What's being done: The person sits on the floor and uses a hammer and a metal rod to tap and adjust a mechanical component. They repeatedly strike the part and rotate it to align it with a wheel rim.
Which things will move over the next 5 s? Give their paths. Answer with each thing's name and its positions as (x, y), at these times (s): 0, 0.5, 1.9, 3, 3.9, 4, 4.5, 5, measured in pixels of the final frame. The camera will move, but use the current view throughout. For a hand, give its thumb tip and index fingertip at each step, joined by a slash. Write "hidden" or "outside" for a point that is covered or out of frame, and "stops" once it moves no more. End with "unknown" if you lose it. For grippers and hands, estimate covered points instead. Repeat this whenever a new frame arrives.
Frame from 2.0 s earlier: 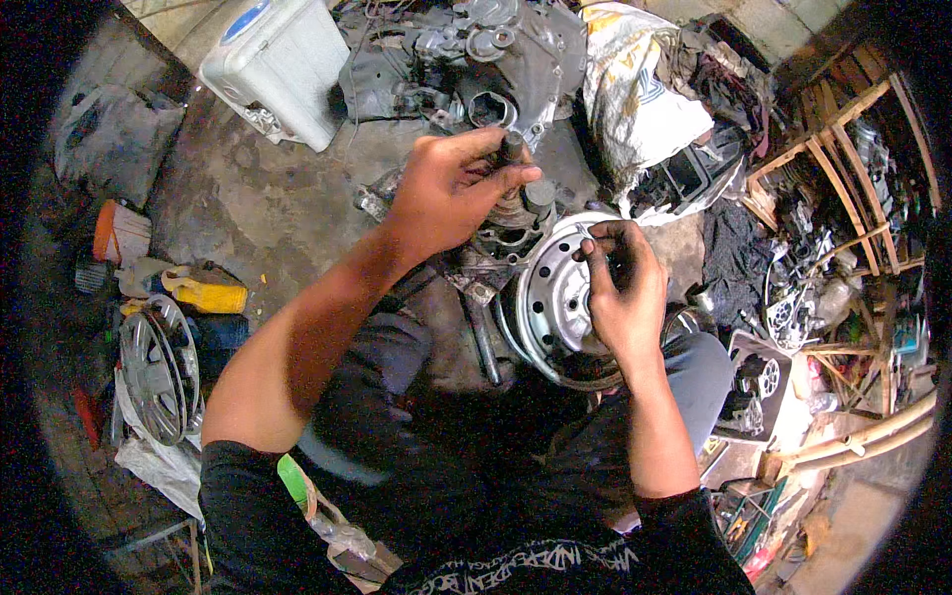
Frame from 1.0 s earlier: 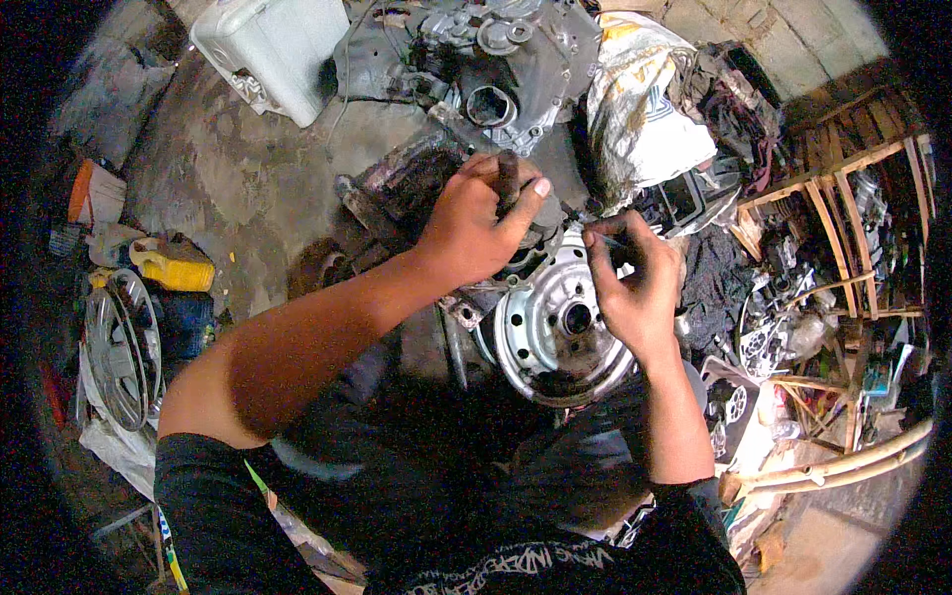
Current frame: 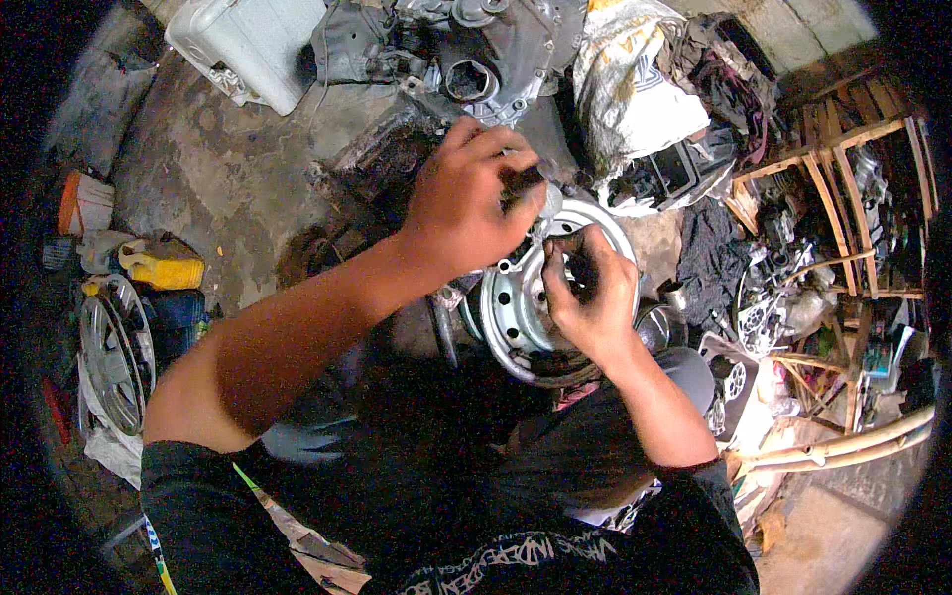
small flat metal blade: (556, 239) (564, 224) (560, 231) (558, 229) (561, 227) (567, 215) stops
right hand: (552, 256)/(562, 248) (560, 238)/(569, 232) (544, 247)/(559, 240) (552, 244)/(562, 242) (548, 238)/(557, 239) (554, 226)/(563, 225) (561, 222)/(565, 218) (557, 231)/(563, 230)

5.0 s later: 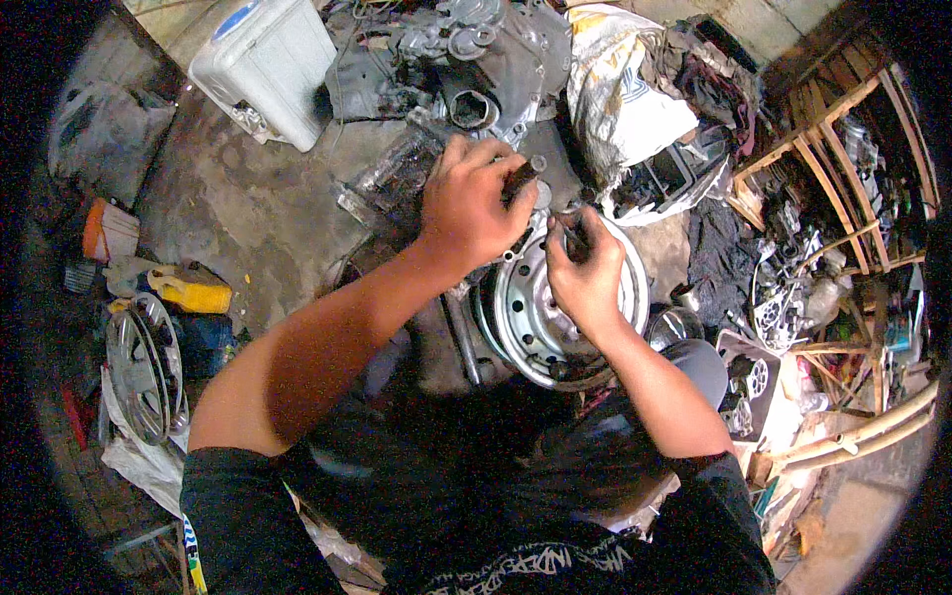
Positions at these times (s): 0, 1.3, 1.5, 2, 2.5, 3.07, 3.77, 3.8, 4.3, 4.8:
dark metal rod: (524, 176) (509, 166) (510, 169) (509, 170) (509, 168) (509, 167) (505, 168) stops
small flat metal blade: (564, 214) (547, 211) (539, 231) (529, 245) (532, 239) (536, 239) (534, 242) (537, 232) (527, 249) (528, 244)
right hand: (553, 229)/(559, 227) (549, 227)/(549, 222) (543, 245)/(543, 243) (536, 260)/(537, 260) (534, 254)/(534, 252) (537, 256)/(537, 254) (533, 254)/(536, 254) (536, 247)/(539, 247) (532, 258)/(533, 260) (529, 257)/(526, 253)

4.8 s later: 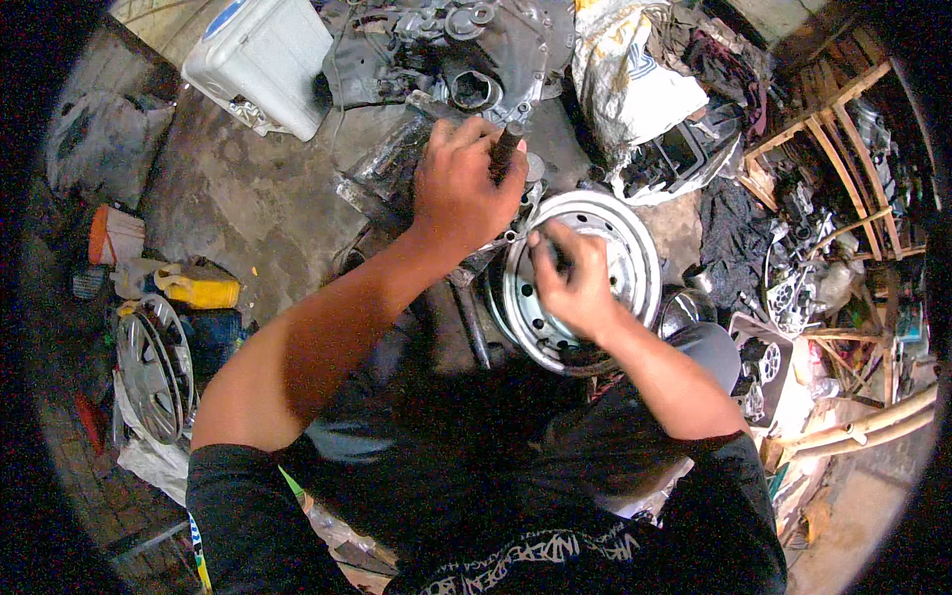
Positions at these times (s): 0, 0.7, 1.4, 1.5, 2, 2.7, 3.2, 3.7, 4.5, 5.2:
dark metal rod: (504, 150) (511, 141) (513, 142) (513, 142) (518, 140) (518, 139) (523, 166) (538, 180) (531, 169) (527, 160)
small flat metal blade: (535, 229) (554, 196) (528, 212) (516, 222) (532, 209) (561, 200) (559, 217) (580, 212) (555, 244) (554, 228)
left hand: (521, 150)/(508, 153) (523, 151)/(504, 136) (518, 149)/(505, 147) (518, 150)/(505, 149) (521, 150)/(508, 146) (517, 149)/(512, 146) (518, 184)/(511, 160) (511, 200)/(511, 170) (529, 187)/(511, 165) (523, 178)/(508, 155)
right hand: (538, 243)/(534, 239) (552, 213)/(558, 210) (528, 231)/(538, 229) (522, 237)/(532, 233) (533, 228)/(542, 223) (570, 217)/(572, 205) (583, 228)/(573, 215) (587, 226)/(582, 219) (555, 260)/(562, 260) (558, 250)/(554, 244)

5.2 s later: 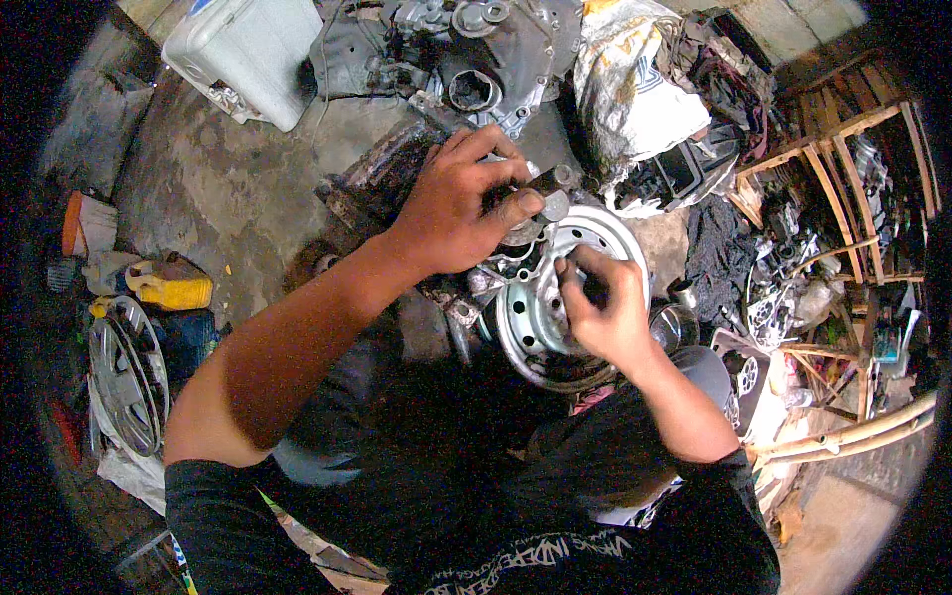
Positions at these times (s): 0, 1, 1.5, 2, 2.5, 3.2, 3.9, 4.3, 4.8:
dark metal rod: (544, 184) (550, 184) (543, 181) (528, 167) (499, 161) (489, 178) (515, 199) (527, 203) (516, 184)
small flat metal blade: (564, 257) (545, 260) (561, 263) (570, 238) (576, 234) (579, 234) (562, 250) (564, 258) (578, 220)
left hand: (539, 205)/(523, 176) (543, 206)/(526, 179) (540, 207)/(526, 178) (549, 210)/(543, 173) (532, 189)/(485, 151) (520, 204)/(523, 181) (527, 215)/(533, 173) (532, 216)/(541, 173) (528, 208)/(537, 167)
right hand: (567, 281)/(562, 274) (554, 269)/(555, 273) (565, 272)/(562, 274) (576, 254)/(576, 251) (585, 250)/(588, 237) (586, 246)/(587, 246) (569, 267)/(567, 265) (571, 274)/(567, 267) (580, 231)/(583, 240)

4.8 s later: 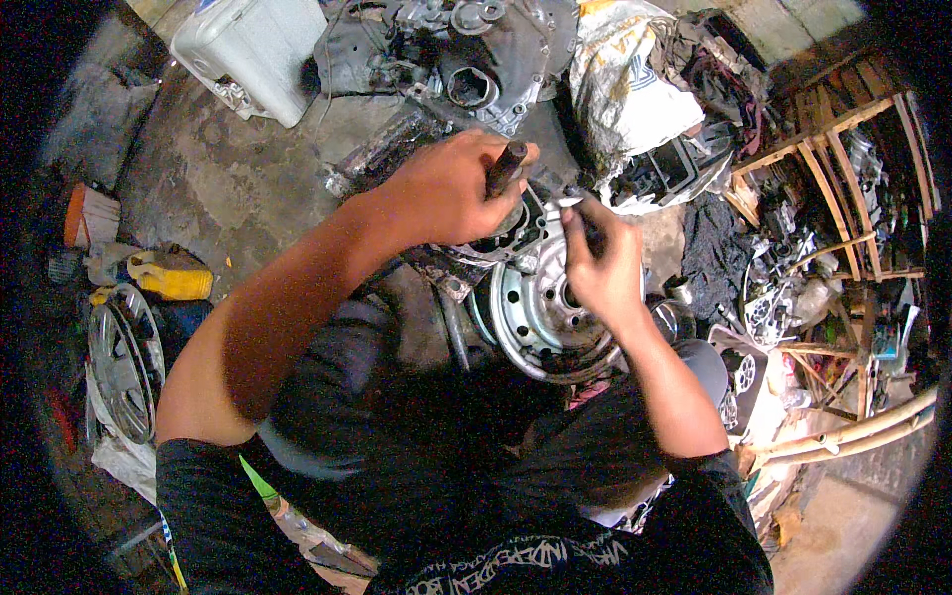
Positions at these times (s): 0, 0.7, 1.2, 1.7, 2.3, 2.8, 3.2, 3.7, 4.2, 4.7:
small flat metal blade: (567, 204) (557, 230) (562, 217) (565, 209) (552, 243) (544, 258) (572, 224) (540, 254) (530, 259) (545, 246)
right hand: (568, 214)/(572, 224) (559, 239)/(558, 238) (565, 231)/(562, 231) (565, 222)/(564, 229) (554, 255)/(552, 255) (548, 271)/(553, 280) (573, 235)/(575, 241) (545, 267)/(553, 269) (532, 276)/(542, 276) (549, 260)/(555, 257)

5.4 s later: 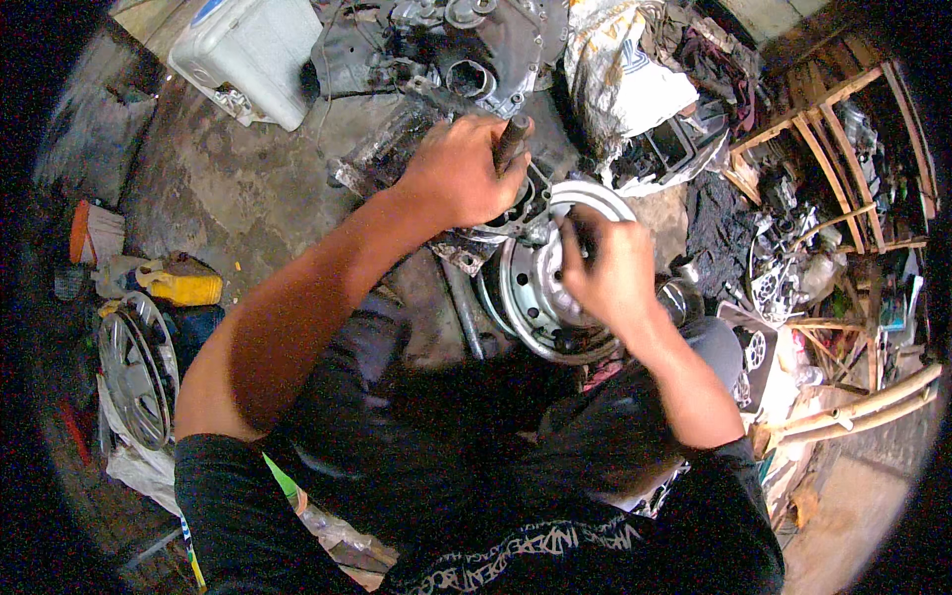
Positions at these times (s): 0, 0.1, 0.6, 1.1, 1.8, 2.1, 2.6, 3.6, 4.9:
small flat metal blade: (562, 213) (551, 221) (538, 235) (590, 204) (560, 220) (556, 214) (566, 223) stops
right hand: (562, 229)/(568, 229) (557, 237)/(564, 237) (544, 252)/(549, 247) (582, 229)/(591, 202) (572, 243)/(569, 230) (561, 242)/(563, 228) (562, 234)/(563, 228) (561, 240)/(561, 232) (565, 244)/(569, 239)

